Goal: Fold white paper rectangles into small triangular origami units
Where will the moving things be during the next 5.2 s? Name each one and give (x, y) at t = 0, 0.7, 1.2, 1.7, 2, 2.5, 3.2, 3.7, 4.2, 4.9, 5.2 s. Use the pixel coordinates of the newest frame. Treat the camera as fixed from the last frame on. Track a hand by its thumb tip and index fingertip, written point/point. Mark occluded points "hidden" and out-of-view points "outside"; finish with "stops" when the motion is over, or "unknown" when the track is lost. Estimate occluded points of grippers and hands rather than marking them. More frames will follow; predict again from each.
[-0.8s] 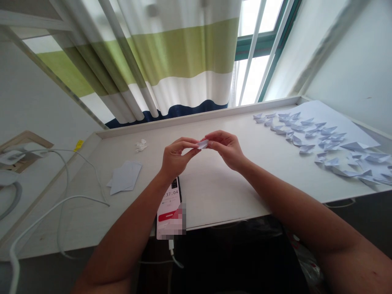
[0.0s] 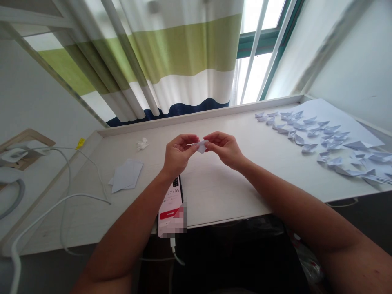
left hand: (203, 146)/(197, 138) (205, 149)/(202, 147) (206, 149)/(196, 153) (199, 140)/(188, 141) (203, 148)/(196, 143) (198, 143)/(185, 149) (203, 143)/(202, 142) (203, 154)/(200, 144) (200, 148)/(199, 145) (202, 145)/(196, 139) (200, 142)/(194, 141)
right hand: (203, 144)/(204, 141) (201, 147)/(204, 142) (199, 145)/(202, 146) (203, 143)/(205, 138) (201, 146)/(203, 142) (199, 145)/(204, 149) (202, 150)/(209, 151) (203, 142)/(212, 145) (214, 127)/(204, 143) (204, 142)/(203, 140) (207, 143)/(203, 138)

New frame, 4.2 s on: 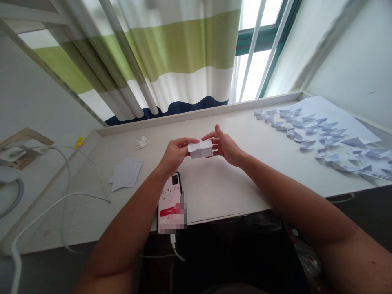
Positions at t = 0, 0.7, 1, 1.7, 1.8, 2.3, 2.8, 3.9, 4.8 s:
left hand: (199, 146)/(198, 142) (201, 143)/(195, 137) (198, 140)/(193, 139) (207, 153)/(206, 145) (204, 149)/(205, 144) (193, 142)/(197, 146) (194, 142)/(193, 144) (199, 145)/(194, 143) (192, 139)/(190, 138)
right hand: (213, 124)/(203, 141) (203, 139)/(202, 137) (206, 141)/(202, 136) (200, 141)/(205, 140) (202, 137)/(205, 140) (205, 134)/(209, 137) (203, 141)/(205, 144) (204, 137)/(205, 143) (200, 145)/(200, 145)

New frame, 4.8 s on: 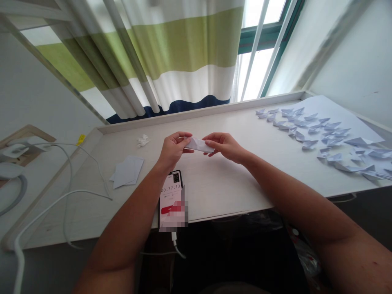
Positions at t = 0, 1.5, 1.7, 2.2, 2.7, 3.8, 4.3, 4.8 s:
left hand: (194, 138)/(192, 137) (203, 145)/(193, 137) (199, 139)/(190, 137) (205, 143)/(204, 143) (205, 145)/(201, 142) (203, 143)/(193, 140) (202, 146)/(198, 141) (208, 151)/(204, 145)
right hand: (202, 144)/(201, 144) (203, 144)/(203, 139) (202, 149)/(200, 138) (201, 143)/(202, 138) (202, 142)/(205, 141) (202, 141)/(202, 146) (203, 141)/(202, 140) (200, 142)/(205, 137)

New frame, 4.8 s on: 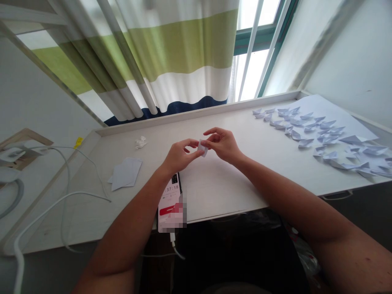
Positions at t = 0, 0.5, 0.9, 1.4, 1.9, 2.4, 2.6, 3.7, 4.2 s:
small folded white paper: (203, 149) (199, 146) (194, 142) (200, 143) (201, 140) (200, 150) (200, 143) (201, 147) (202, 149)
left hand: (206, 151)/(202, 146) (197, 138)/(196, 142) (195, 136)/(188, 143) (197, 140)/(194, 146) (201, 150)/(190, 149) (202, 150)/(198, 146) (199, 143)/(195, 141) (200, 146)/(199, 142) (202, 148)/(204, 144)
right hand: (197, 143)/(202, 138) (199, 141)/(201, 137) (197, 151)/(194, 146) (201, 138)/(201, 140) (209, 128)/(210, 133) (198, 145)/(201, 145) (200, 139)/(204, 139) (198, 144)/(198, 150) (197, 145)/(197, 147)

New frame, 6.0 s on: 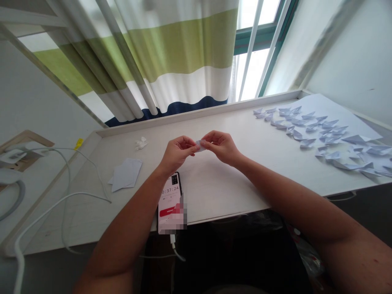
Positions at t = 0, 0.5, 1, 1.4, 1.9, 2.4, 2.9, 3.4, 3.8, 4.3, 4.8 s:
left hand: (203, 147)/(195, 146) (201, 146)/(197, 144) (201, 144)/(197, 139) (201, 143)/(195, 145) (201, 142)/(197, 141) (201, 144)/(197, 144) (204, 151)/(201, 139) (203, 151)/(201, 137) (203, 149)/(202, 142) (202, 146)/(199, 138) (202, 145)/(195, 139)

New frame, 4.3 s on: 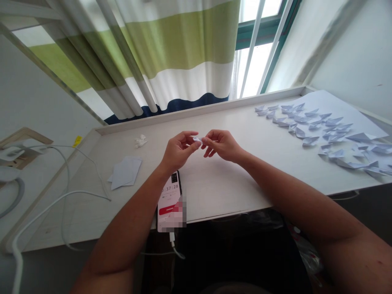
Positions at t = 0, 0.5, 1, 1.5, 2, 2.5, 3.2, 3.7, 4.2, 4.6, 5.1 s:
small folded white paper: (198, 140) (198, 138) (200, 142) (201, 143) (201, 146) (201, 146) (201, 146) (202, 147) (202, 144) (203, 144) (201, 148)
left hand: (202, 144)/(199, 135) (202, 142)/(195, 137) (197, 145)/(197, 139) (197, 143)/(198, 143) (200, 140)/(199, 141) (200, 139)/(200, 140) (206, 145)/(204, 146) (203, 143)/(201, 139) (201, 140)/(198, 141) (202, 141)/(199, 140) (201, 142)/(199, 143)
right hand: (199, 138)/(205, 144) (202, 135)/(208, 141) (203, 134)/(209, 139) (199, 142)/(201, 129) (199, 142)/(200, 143) (199, 143)/(199, 142) (201, 137)/(206, 140) (202, 139)/(202, 139) (199, 140)/(201, 142) (201, 138)/(202, 140) (200, 138)/(202, 144)

